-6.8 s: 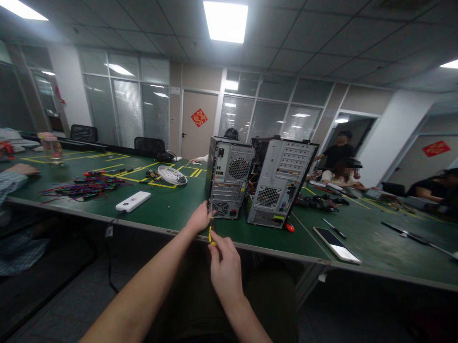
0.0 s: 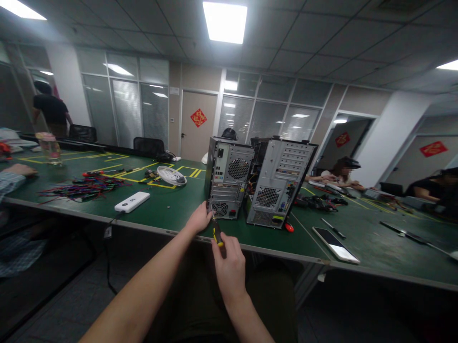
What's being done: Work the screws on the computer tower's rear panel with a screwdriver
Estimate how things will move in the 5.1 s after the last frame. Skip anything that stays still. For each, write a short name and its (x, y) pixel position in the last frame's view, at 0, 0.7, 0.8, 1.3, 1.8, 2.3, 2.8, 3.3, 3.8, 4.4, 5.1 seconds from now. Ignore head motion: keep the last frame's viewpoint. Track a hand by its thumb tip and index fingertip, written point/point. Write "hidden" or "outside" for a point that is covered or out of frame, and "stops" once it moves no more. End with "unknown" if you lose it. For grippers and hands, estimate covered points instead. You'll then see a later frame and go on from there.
yellow and black screwdriver: (217, 232) (218, 232) (219, 232) (220, 232) (218, 232) (217, 233) (218, 234) (220, 232) (220, 223) stops
right hand: (217, 241)/(216, 232) (219, 240)/(220, 228) (220, 240)/(219, 228) (220, 239)/(220, 230) (219, 240)/(218, 231) (217, 240)/(218, 234) (218, 238)/(221, 236) (218, 234)/(221, 234) (220, 223)/(221, 221) (221, 227)/(221, 222) (220, 227)/(219, 222)

